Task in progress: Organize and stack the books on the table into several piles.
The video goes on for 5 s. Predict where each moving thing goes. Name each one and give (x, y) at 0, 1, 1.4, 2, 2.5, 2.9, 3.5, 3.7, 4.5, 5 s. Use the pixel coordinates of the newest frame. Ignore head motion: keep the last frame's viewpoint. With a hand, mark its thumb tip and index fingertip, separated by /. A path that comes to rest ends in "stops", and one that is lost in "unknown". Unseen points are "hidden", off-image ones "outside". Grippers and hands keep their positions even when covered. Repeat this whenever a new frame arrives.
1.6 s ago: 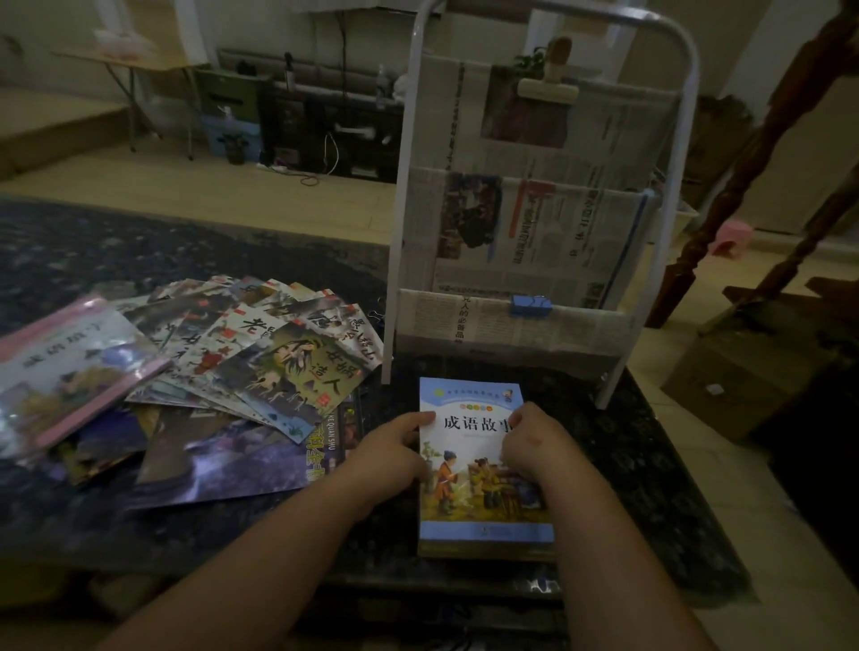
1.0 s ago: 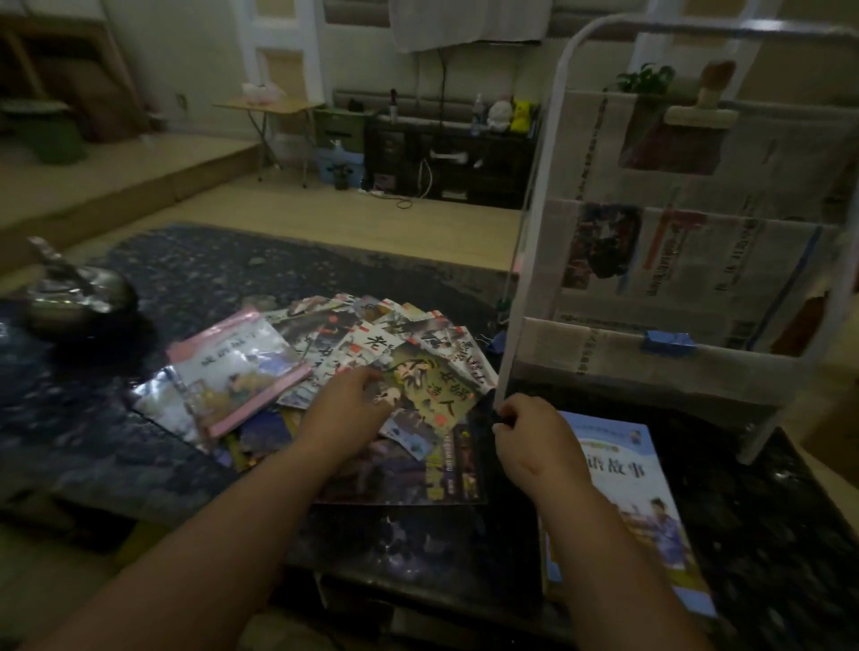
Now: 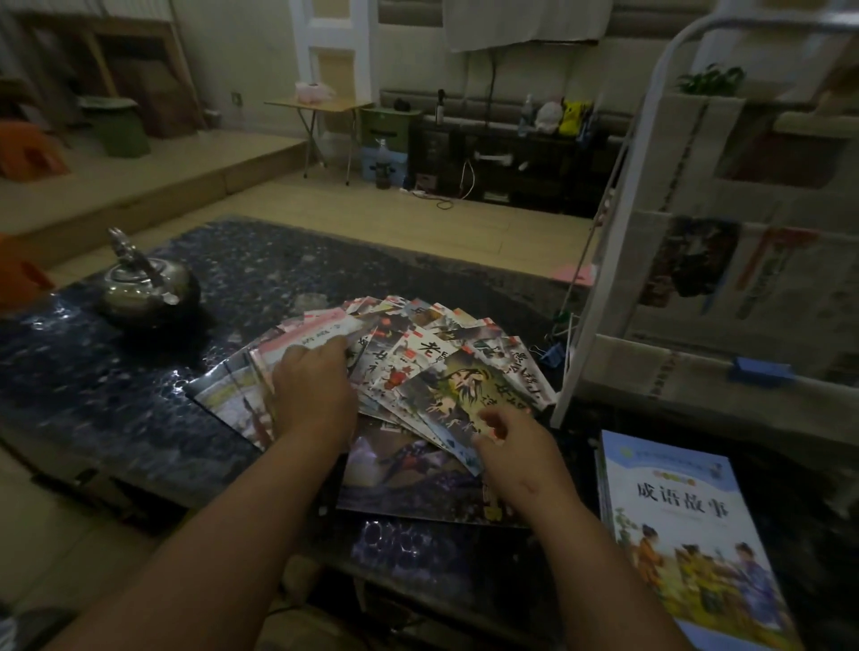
pink idiom book (成语填字): (306, 344) (494, 429) (528, 448) (603, 492) (673, 527) (674, 532) (669, 535) (699, 544) (806, 582) (851, 593)
book stack with blue idiom book (成语故事): (691, 537) (691, 537) (691, 537) (691, 537) (691, 537) (691, 537) outside outside outside hidden
left hand: (331, 369)/(340, 347) (433, 403)/(442, 392) (456, 440)/(468, 420) (532, 470)/(534, 451) (605, 504)/(603, 474) (612, 510)/(607, 481) (624, 530)/(619, 480) (655, 540)/(647, 489) (795, 579)/(789, 531) (615, 510)/(609, 479)
right hand: (474, 429)/(478, 406) (539, 465)/(529, 428) (590, 475)/(572, 444) (680, 506)/(665, 483) (761, 520)/(748, 515) (752, 535)/(751, 531) (762, 542)/(748, 492) (798, 548)/(777, 500) outside (731, 474)/(709, 451)

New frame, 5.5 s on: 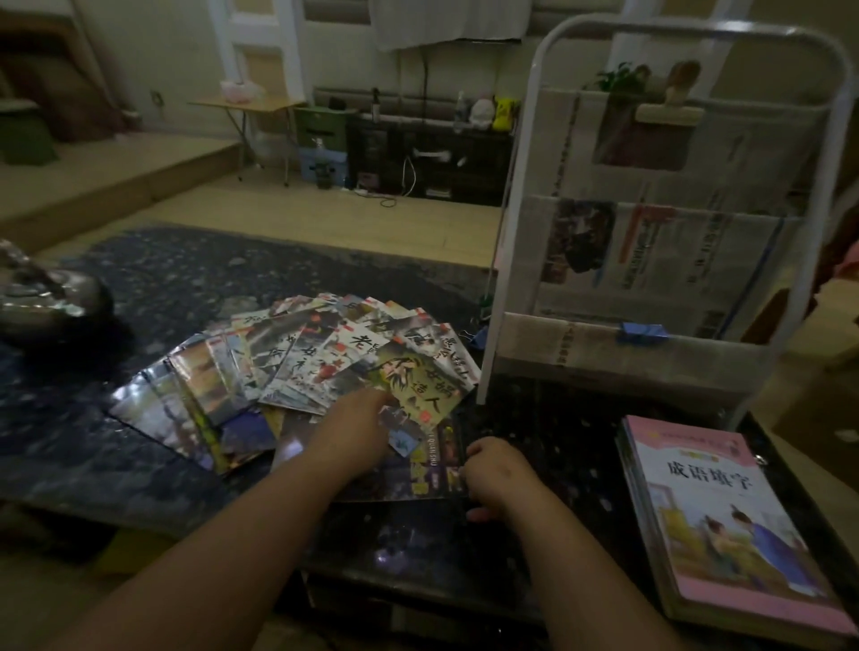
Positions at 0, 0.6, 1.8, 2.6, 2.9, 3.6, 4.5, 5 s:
green picture booklet (女娲造人): (407, 389) (383, 388) (497, 484) (525, 501) (523, 501) (514, 512) stops
white and red picture booklet (老鼠嫁女): (346, 350) (346, 350) (346, 350) (346, 350) (346, 350) (354, 376) (433, 413) (464, 437)
left hand: (384, 421)/(393, 394) (364, 422)/(378, 385) (451, 492)/(465, 454) (483, 506)/(500, 468) (461, 465)/(467, 425) (396, 424)/(364, 410) (446, 431)/(452, 420) (411, 401)/(414, 398)
right hand: (468, 473)/(460, 464) (441, 444)/(428, 424) (546, 464)/(547, 463) (503, 518)/(502, 455) (500, 478)/(497, 441) (447, 442)/(446, 418) (480, 411)/(476, 412) (534, 427)/(526, 408)

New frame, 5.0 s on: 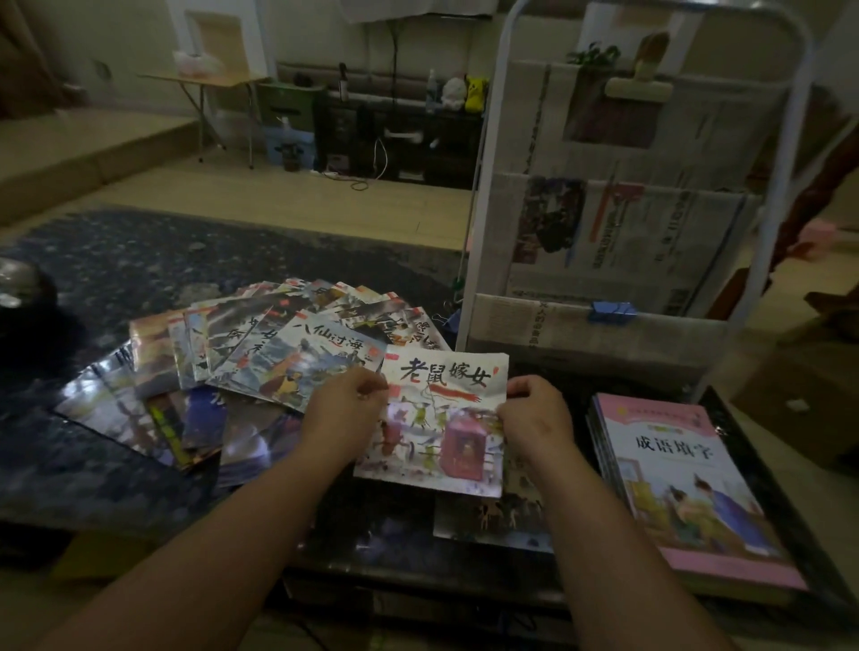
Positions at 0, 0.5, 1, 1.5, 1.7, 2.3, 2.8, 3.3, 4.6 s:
white and red picture booklet (老鼠嫁女): (438, 421) (497, 463) (504, 481) (502, 481) (504, 480) (491, 485) stops
blue picture booklet (八仙过海): (306, 361) (306, 361) (306, 361) (306, 361) (306, 361) (306, 361) (307, 363) (330, 378) (426, 404)
left hand: (383, 386)/(386, 383) (434, 445)/(438, 426) (442, 454)/(446, 442) (442, 464)/(450, 435) (443, 465)/(451, 437) (372, 407)/(386, 389) (330, 409)/(349, 386) (363, 397)/(349, 394) (361, 402)/(369, 373)
right hand: (507, 409)/(499, 390) (533, 445)/(539, 446) (525, 469)/(537, 455) (515, 479)/(532, 453) (512, 479)/(528, 449) (483, 433)/(487, 402) (452, 429)/(457, 401) (454, 428)/(462, 401) (492, 379)/(494, 382)

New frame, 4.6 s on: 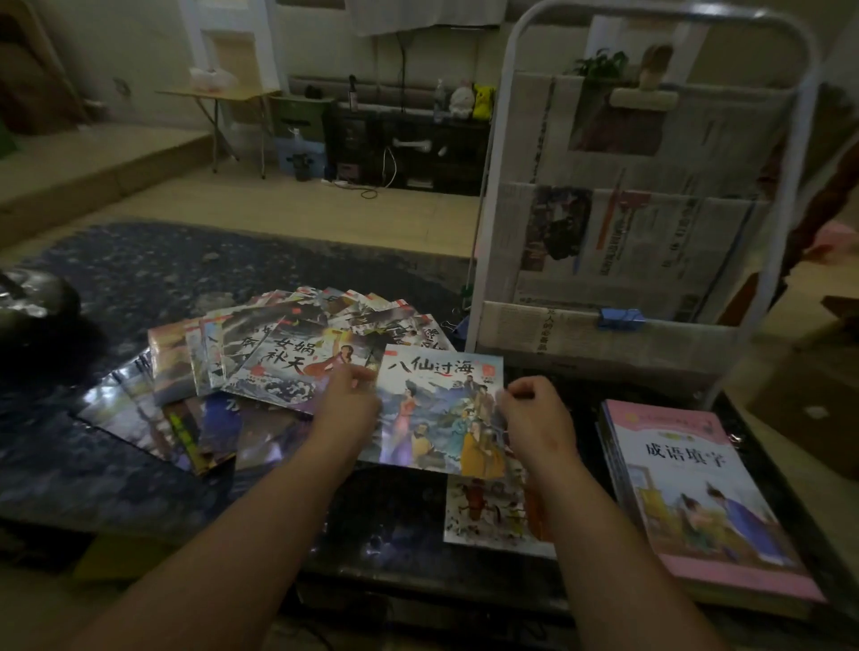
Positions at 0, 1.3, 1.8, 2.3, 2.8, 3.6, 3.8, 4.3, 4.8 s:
blue picture booklet (八仙过海): (435, 411) (511, 486) (511, 485) (496, 499) (496, 499) (496, 499) (496, 499) (496, 499) hidden
picture booklet with goddess (女娲补天): (303, 362) (303, 362) (303, 362) (303, 364) (305, 373) (426, 417) (447, 432) (491, 458) (514, 487)
left hand: (371, 408)/(379, 380) (448, 468)/(457, 436) (451, 466)/(456, 440) (366, 408)/(372, 382) (346, 408)/(354, 383) (452, 453)/(441, 451) (418, 406)/(418, 403) (424, 442)/(435, 421) (449, 466)/(461, 444)
right hand: (500, 385)/(502, 389) (522, 472)/(548, 456) (518, 472)/(548, 448) (469, 421)/(477, 400) (449, 422)/(457, 403) (479, 425)/(475, 405) (504, 426)/(489, 403) (523, 441)/(537, 447) (514, 488)/(553, 461)

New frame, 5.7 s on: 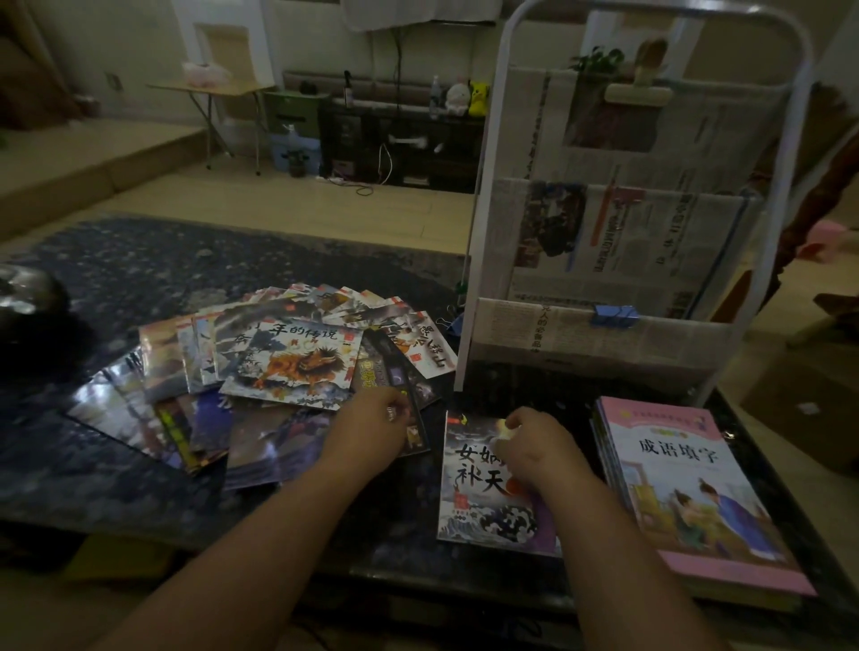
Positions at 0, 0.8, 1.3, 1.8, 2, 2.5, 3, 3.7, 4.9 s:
picture booklet with orange beast (年的传说): (294, 361) (309, 365) (312, 374) (346, 417) (361, 426) (365, 436) (367, 410) (435, 408) (510, 484)
left hand: (398, 407)/(408, 400) (345, 428)/(356, 383) (358, 425)/(364, 375) (400, 439)/(388, 409) (398, 494)/(409, 416) (414, 448)/(402, 437) (336, 395)/(312, 364) (383, 387)/(377, 362) (451, 461)/(449, 429)
right hand: (491, 439)/(507, 419) (457, 426)/(464, 410) (456, 426)/(463, 408) (452, 424)/(458, 411) (446, 427)/(451, 415) (441, 426)/(433, 444) (439, 449)/(431, 419) (501, 404)/(494, 400) (523, 474)/(541, 474)

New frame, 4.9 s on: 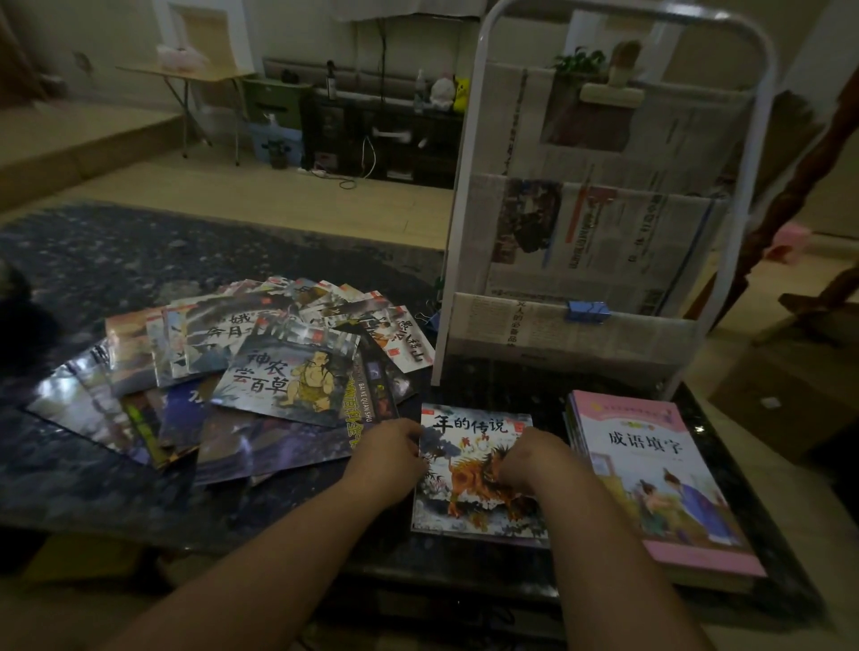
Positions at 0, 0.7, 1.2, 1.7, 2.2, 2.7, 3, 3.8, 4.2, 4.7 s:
picture booklet with orange beast (年的传说): (478, 474) (474, 471) (456, 480) (456, 480) (456, 480) (456, 480) (456, 480) hidden hidden hidden
picture booklet with herbalist (神农尝百草): (289, 370) (289, 370) (279, 362) (280, 367) (300, 345) (394, 392) (434, 418) (477, 471) (477, 474) (470, 473)
left hand: (426, 454)/(425, 422) (420, 448)/(427, 429) (329, 405)/(326, 384) (286, 397)/(242, 367) (274, 358)/(280, 362) (341, 405)/(351, 397) (382, 414)/(389, 405) (429, 463)/(425, 455) (426, 461)/(423, 446) (426, 449)/(425, 430)
right hand: (496, 466)/(515, 466) (491, 454)/(503, 432) (417, 422)/(424, 399) (382, 428)/(389, 404) (403, 423)/(410, 403) (460, 395)/(472, 372) (493, 410)/(487, 404) (506, 451)/(521, 450) (501, 463)/(518, 450) (493, 454)/(505, 427)

